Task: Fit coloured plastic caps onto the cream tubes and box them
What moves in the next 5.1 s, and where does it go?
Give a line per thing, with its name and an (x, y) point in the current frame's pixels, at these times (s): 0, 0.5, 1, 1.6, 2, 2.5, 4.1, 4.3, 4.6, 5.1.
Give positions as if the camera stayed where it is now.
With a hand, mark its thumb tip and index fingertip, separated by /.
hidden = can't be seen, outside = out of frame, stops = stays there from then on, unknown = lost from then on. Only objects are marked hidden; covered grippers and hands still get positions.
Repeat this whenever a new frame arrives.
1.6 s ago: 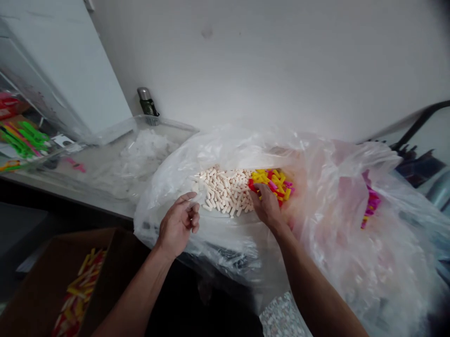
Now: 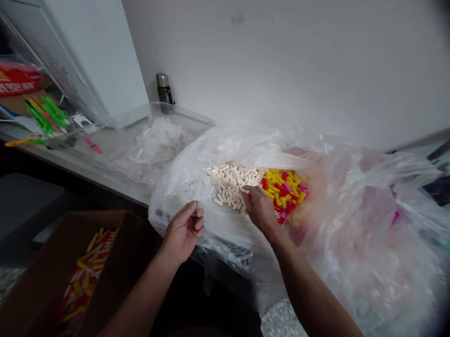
red plastic cap: (250, 198) (240, 205) (227, 216) (239, 210) (230, 220) (230, 228) (216, 239) (213, 238) (190, 252) hidden
cream tube: hidden (216, 201) (212, 212) (214, 216) (216, 220) (217, 225) hidden hidden hidden hidden
left hand: (199, 203)/(197, 207) (197, 204)/(196, 208) (208, 207)/(206, 215) (213, 212)/(215, 217) (214, 215)/(216, 222) (217, 219)/(216, 229) (203, 227)/(206, 238) (203, 237)/(204, 242) (186, 254)/(196, 258) (159, 233)/(157, 217)
right hand: (241, 193)/(240, 189) (216, 203)/(219, 202) (218, 215)/(216, 216) (223, 211)/(227, 208) (226, 225)/(219, 208) (227, 234)/(223, 226) (223, 242)/(223, 240) (221, 238)/(224, 244) (197, 251)/(202, 263) (222, 195)/(222, 194)

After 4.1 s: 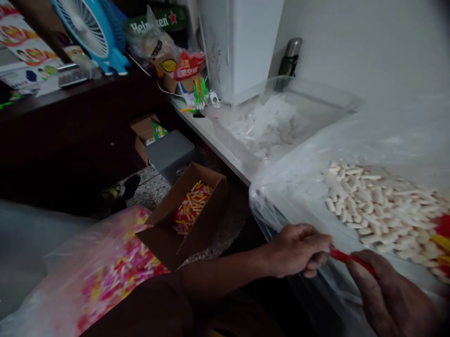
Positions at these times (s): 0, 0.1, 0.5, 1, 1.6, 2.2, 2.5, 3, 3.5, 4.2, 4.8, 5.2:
red plastic cap: (346, 259) (338, 254) (302, 250) hidden hidden hidden hidden hidden hidden hidden hidden hidden
cream tube: hidden hidden hidden hidden hidden (385, 218) (380, 220) (382, 234) (348, 204) (333, 203) (352, 217) (365, 234)
red plastic cap: hidden hidden hidden hidden hidden hidden hidden hidden hidden outside outside (398, 251)
left hand: (347, 239)/(327, 248) (338, 248)/(324, 251) (301, 249)/(305, 259) (271, 211)/(270, 196) (324, 189)/(322, 186) (376, 211)/(365, 207) (373, 220)/(370, 212) (372, 226)/(361, 222) (360, 196)/(342, 207) (346, 200)/(332, 205) (363, 214)/(347, 217) (378, 231)/(353, 234)
right hand: (353, 269)/(347, 264) (351, 262)/(345, 269) (316, 255)/(311, 269) (350, 206)/(345, 204) (353, 211)/(350, 216) (409, 223)/(393, 218) (397, 231)/(377, 225) (397, 243)/(381, 235) (418, 225)/(402, 224) outside outside/(444, 225) (397, 260)/(381, 243)

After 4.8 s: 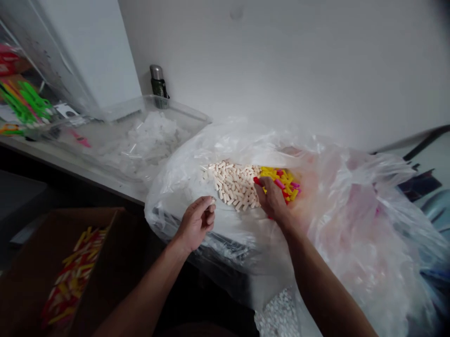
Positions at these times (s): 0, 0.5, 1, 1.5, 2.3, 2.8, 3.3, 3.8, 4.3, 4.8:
cream tube: (213, 201) (220, 210) hidden hidden hidden hidden hidden hidden hidden hidden
red plastic cap: (257, 181) (232, 212) (226, 217) (223, 230) (140, 230) hidden hidden hidden hidden hidden
left hand: (214, 198)/(214, 202) (221, 205)/(217, 213) (220, 213)/(221, 218) (215, 228)/(218, 230) (132, 245)/(136, 242) (201, 217)/(201, 210) unknown
right hand: (255, 185)/(254, 183) (233, 218)/(225, 212) (230, 219)/(231, 225) (229, 228)/(230, 240) (209, 202)/(211, 201) (204, 220)/(202, 220) (229, 182)/(231, 183) (216, 214)/(212, 212) (265, 186)/(264, 186) (232, 217)/(229, 212)

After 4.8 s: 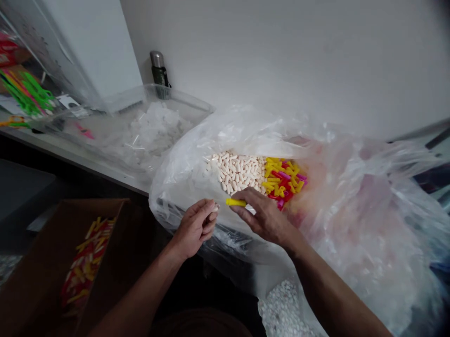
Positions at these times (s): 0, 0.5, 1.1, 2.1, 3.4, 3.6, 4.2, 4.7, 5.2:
yellow plastic cap: (236, 202) (230, 214) (224, 219) hidden hidden hidden hidden hidden hidden
cream tube: hidden hidden hidden hidden hidden (230, 195) (212, 205) (211, 206) (215, 206)
left hand: (218, 201)/(216, 210) (220, 206)/(214, 218) (215, 214)/(216, 222) unknown
right hand: (236, 208)/(234, 203) (228, 220)/(224, 216) (223, 225)/(223, 222) (203, 194)/(205, 192) (231, 198)/(229, 199) (232, 197)/(231, 203) (234, 202)/(227, 198) (269, 173)/(271, 169) (240, 208)/(237, 202)

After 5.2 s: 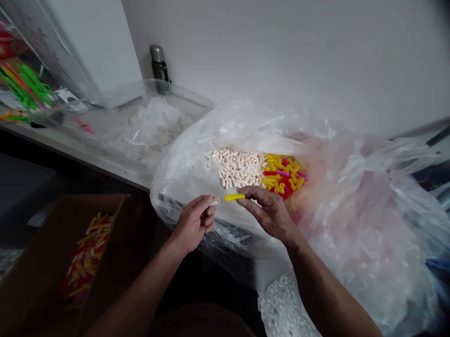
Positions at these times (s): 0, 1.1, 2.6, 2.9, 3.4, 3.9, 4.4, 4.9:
yellow plastic cap: (235, 197) (224, 208) hidden hidden hidden hidden hidden hidden
cream tube: hidden hidden hidden hidden hidden (251, 184) (223, 198) (208, 197)
left hand: (215, 197)/(215, 203) (216, 203)/(215, 211) (134, 226)/(127, 219) (206, 198)/(203, 180) (207, 193)/(206, 200) (211, 193)/(213, 199) (218, 196)/(218, 203) (208, 193)/(209, 200)
right hand: (240, 202)/(237, 197) (232, 207)/(235, 218) (221, 175)/(218, 172) (227, 181)/(222, 180) (259, 188)/(251, 185) (251, 186)/(253, 182) (229, 201)/(227, 195) (266, 185)/(263, 183)

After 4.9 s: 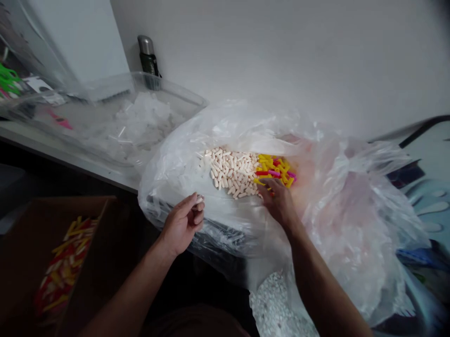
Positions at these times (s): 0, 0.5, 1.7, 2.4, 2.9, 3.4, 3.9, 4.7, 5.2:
yellow plastic cap: hidden hidden (223, 215) (223, 215) (195, 217) hidden hidden hidden hidden
left hand: (200, 194)/(201, 201) (205, 198)/(205, 204) (214, 209)/(213, 216) (212, 211)/(213, 218) (179, 219)/(186, 215) (160, 225)/(151, 206) (200, 198)/(200, 206) (206, 200)/(205, 208) (206, 201)/(205, 207)
right hand: (258, 185)/(255, 182) (255, 180)/(255, 180) (219, 223)/(219, 217) (223, 221)/(226, 223) (233, 212)/(231, 212) (231, 211)/(230, 210) (233, 192)/(230, 187) (223, 205)/(215, 194) (261, 177)/(260, 178)

